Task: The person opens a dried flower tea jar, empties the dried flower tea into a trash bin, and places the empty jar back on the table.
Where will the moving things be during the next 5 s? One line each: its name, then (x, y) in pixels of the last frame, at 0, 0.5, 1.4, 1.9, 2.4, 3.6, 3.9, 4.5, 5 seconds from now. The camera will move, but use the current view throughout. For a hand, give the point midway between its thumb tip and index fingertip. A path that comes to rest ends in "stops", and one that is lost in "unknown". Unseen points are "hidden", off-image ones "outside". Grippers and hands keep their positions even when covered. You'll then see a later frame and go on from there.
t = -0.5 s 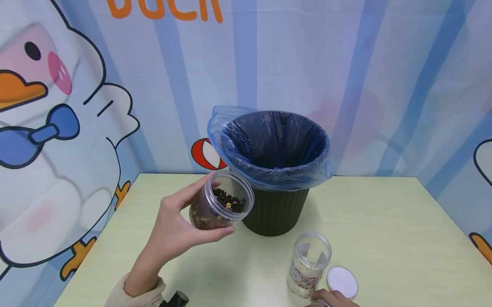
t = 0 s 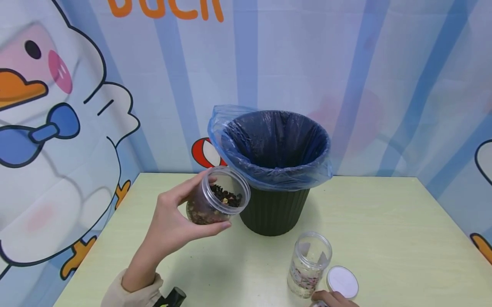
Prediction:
clear plastic tea jar: (218, 197) (219, 197) (220, 196) (217, 195) (215, 186) (213, 167) (214, 162) (214, 146) (214, 141)
left hand: (222, 194) (222, 193) (223, 193) (221, 193) (220, 185) (219, 166) (218, 162) (219, 149) (219, 142)

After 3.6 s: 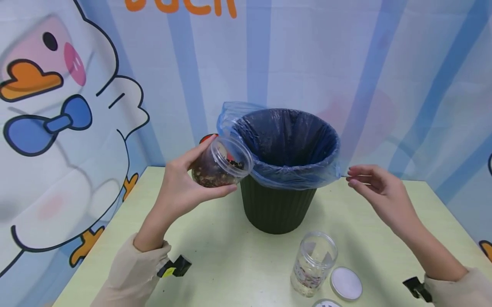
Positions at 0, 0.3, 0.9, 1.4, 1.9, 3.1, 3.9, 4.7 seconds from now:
clear plastic tea jar: (221, 163) (222, 158) (223, 143) (223, 137) (228, 130) (237, 120) (243, 120) (247, 123)
left hand: (227, 163) (227, 158) (227, 146) (228, 138) (234, 133) (243, 122) (248, 122) (251, 124)
right hand: (341, 175) (336, 158) (332, 137) (330, 131) (328, 128) unknown

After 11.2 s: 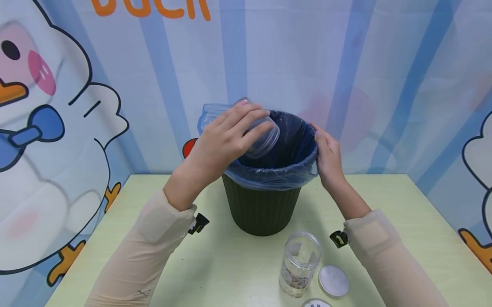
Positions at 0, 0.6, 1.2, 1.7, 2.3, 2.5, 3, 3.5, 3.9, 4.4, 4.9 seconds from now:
clear plastic tea jar: (258, 133) (255, 131) (253, 127) (258, 131) (260, 130) (262, 132) (251, 129) (247, 127) (243, 125) (243, 125) (238, 123)
left hand: (258, 125) (254, 124) (254, 119) (263, 125) (269, 127) (269, 128) (251, 122) (246, 121) (247, 127) (246, 127) (240, 126)

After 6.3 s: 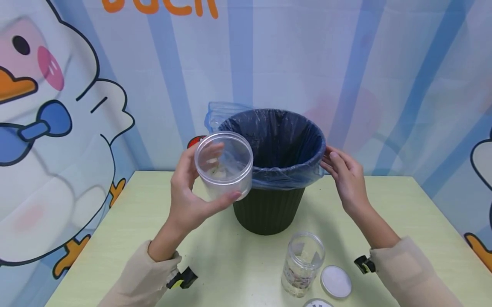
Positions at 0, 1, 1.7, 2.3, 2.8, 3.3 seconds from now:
clear plastic tea jar: (224, 166) (234, 209) (244, 229) (247, 243) (247, 252) (247, 265)
left hand: (225, 165) (236, 202) (244, 223) (247, 234) (248, 244) (247, 256)
right hand: (322, 150) (322, 158) (324, 165) (328, 182) (330, 191) (333, 197)

